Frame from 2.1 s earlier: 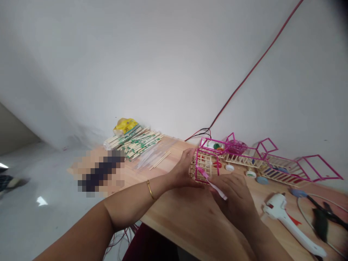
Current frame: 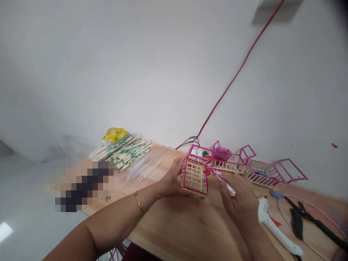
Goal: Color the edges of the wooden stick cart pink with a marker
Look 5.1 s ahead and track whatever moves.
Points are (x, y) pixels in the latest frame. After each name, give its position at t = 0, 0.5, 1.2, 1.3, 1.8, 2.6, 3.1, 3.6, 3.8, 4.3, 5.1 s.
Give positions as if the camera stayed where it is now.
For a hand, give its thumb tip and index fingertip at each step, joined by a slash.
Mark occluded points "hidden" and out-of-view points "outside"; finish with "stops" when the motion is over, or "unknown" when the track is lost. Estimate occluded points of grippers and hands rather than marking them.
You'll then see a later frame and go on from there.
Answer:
wooden stick cart with pink edges and green wheel: (195, 176) (197, 182) (198, 181) (198, 182) (199, 185) (200, 183) (199, 185) (196, 177) (197, 178) (196, 177) (198, 183)
pink and white marker: (222, 181) (213, 183) (218, 182) (217, 182) (213, 185) (217, 185) (210, 184) (229, 182) (227, 182) (231, 182) (220, 184)
left hand: (196, 202)/(192, 158) (197, 209)/(195, 162) (198, 206)/(195, 162) (198, 207)/(196, 163) (200, 213)/(198, 166) (200, 212)/(197, 166) (199, 214)/(197, 165) (198, 202)/(192, 161) (197, 203)/(193, 161) (197, 203)/(193, 162) (199, 211)/(196, 164)
right hand: (220, 181)/(217, 177) (212, 185)/(209, 179) (215, 183)/(213, 178) (215, 184)/(213, 179) (211, 186)/(208, 179) (214, 186)/(210, 179) (210, 186)/(206, 179) (229, 181)/(225, 179) (226, 181)/(223, 179) (229, 182)/(225, 178) (217, 185)/(215, 180)

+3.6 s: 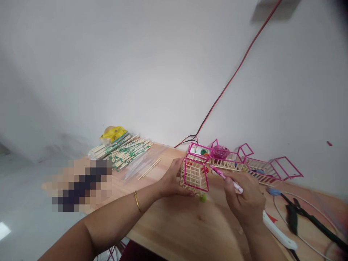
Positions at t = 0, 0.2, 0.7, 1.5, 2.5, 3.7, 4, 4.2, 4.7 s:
wooden stick cart with pink edges and green wheel: (195, 175) (195, 176) (194, 175) (197, 181) (195, 175) (192, 169) (189, 165) (187, 164) (188, 174)
pink and white marker: (227, 179) (225, 179) (229, 179) (217, 181) (225, 181) (221, 183) (226, 188) (231, 181) (232, 168)
left hand: (196, 200)/(190, 159) (195, 200)/(191, 160) (195, 201)/(191, 160) (197, 208)/(194, 162) (198, 200)/(191, 158) (195, 193)/(186, 155) (193, 187)/(182, 151) (189, 181)/(184, 152) (177, 180)/(191, 164)
right hand: (227, 179)/(223, 177) (224, 179)/(221, 177) (226, 179)/(223, 175) (215, 182)/(213, 178) (224, 180)/(221, 180) (221, 183)/(217, 181) (227, 185)/(224, 190) (234, 184)/(228, 179) (214, 177)/(220, 171)

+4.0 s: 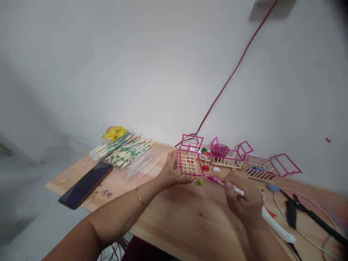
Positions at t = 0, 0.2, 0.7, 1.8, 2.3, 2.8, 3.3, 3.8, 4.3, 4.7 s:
wooden stick cart with pink edges and green wheel: (190, 163) (188, 161) (188, 171) (191, 168) (191, 170) (194, 174) stops
pink and white marker: (225, 184) (230, 177) (231, 165) (227, 169) (244, 181) (230, 182) (231, 181) (232, 181) (244, 181) (240, 176)
left hand: (194, 184)/(182, 150) (190, 178)/(184, 151) (178, 177)/(192, 162) (184, 175)/(194, 162) (177, 168)/(186, 164) (181, 172)/(191, 170) (181, 172)/(191, 170) (181, 173)/(191, 171) (179, 171)/(189, 169) (179, 171)/(189, 169)
right hand: (226, 181)/(223, 186) (233, 180)/(227, 175) (214, 174)/(219, 168) (207, 181)/(216, 170) (252, 192)/(239, 178) (229, 186)/(226, 176) (230, 186)/(227, 178) (232, 186)/(230, 179) (245, 184)/(240, 179) (241, 179)/(237, 173)

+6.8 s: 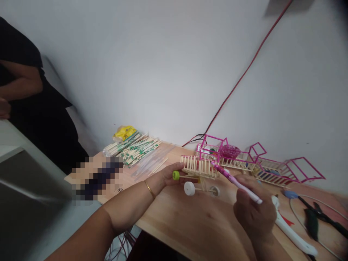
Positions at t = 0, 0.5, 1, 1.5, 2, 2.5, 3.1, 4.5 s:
wooden stick cart with pink edges and green wheel: (198, 168) (198, 170) (198, 170) (199, 170) (198, 169) (198, 169) (196, 162) (199, 160)
pink and white marker: (238, 184) (235, 184) (238, 184) (238, 182) (242, 179) (240, 179) (229, 182) (219, 183)
left hand: (184, 165)/(196, 168) (185, 167)/(196, 167) (185, 168)/(195, 167) (185, 167)/(195, 167) (183, 167)/(195, 166) (183, 167)/(194, 166) (191, 167)/(195, 158) (200, 174)/(191, 153)
right hand: (238, 187)/(233, 181) (234, 188)/(231, 180) (236, 186)/(233, 179) (236, 184)/(233, 177) (241, 181)/(237, 176) (241, 181)/(238, 175) (230, 186)/(227, 180) (218, 185)/(215, 181)

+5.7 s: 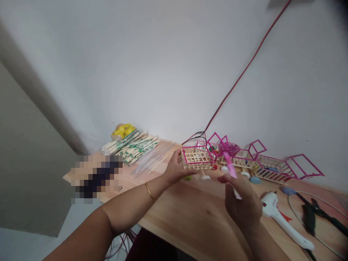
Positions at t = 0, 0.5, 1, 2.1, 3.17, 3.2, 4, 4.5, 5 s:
wooden stick cart with pink edges and green wheel: (197, 157) (198, 163) (208, 168) (207, 183) (201, 169) (200, 168) (200, 167) (201, 167) (201, 171)
pink and white marker: (232, 171) (236, 170) (239, 169) (236, 171) (236, 169) (235, 168) (236, 170) (242, 170) (239, 176)
left hand: (199, 173)/(186, 151) (201, 184)/(189, 156) (197, 188)/(194, 162) (193, 211)/(205, 162) (199, 193)/(198, 153) (199, 192)/(198, 153) (199, 188)/(197, 153) (199, 191)/(196, 150) (199, 195)/(197, 152)

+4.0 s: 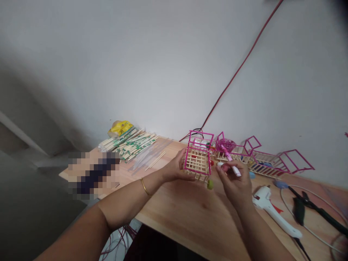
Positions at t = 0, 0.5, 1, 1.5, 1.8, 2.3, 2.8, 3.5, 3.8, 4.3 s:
wooden stick cart with pink edges and green wheel: (197, 162) (198, 162) (198, 166) (199, 169) (200, 171) (203, 175) (203, 176) (200, 169) (196, 161) (198, 163)
pink and white marker: (232, 164) (238, 164) (236, 170) (228, 169) (223, 172) (218, 174) (219, 175) (229, 174) (249, 163) (245, 140)
left hand: (197, 182)/(195, 148) (196, 185)/(193, 146) (197, 189)/(194, 148) (199, 191)/(196, 148) (202, 192)/(199, 152) (203, 197)/(201, 153) (201, 197)/(201, 154) (202, 192)/(199, 151) (200, 181)/(191, 147) (199, 184)/(193, 149)
right hand: (218, 168)/(226, 164) (233, 166)/(235, 166) (234, 169)/(226, 166) (228, 169)/(222, 166) (221, 173)/(217, 168) (214, 175)/(210, 170) (216, 176)/(212, 171) (225, 173)/(225, 170) (245, 165)/(248, 161) (242, 135)/(242, 137)

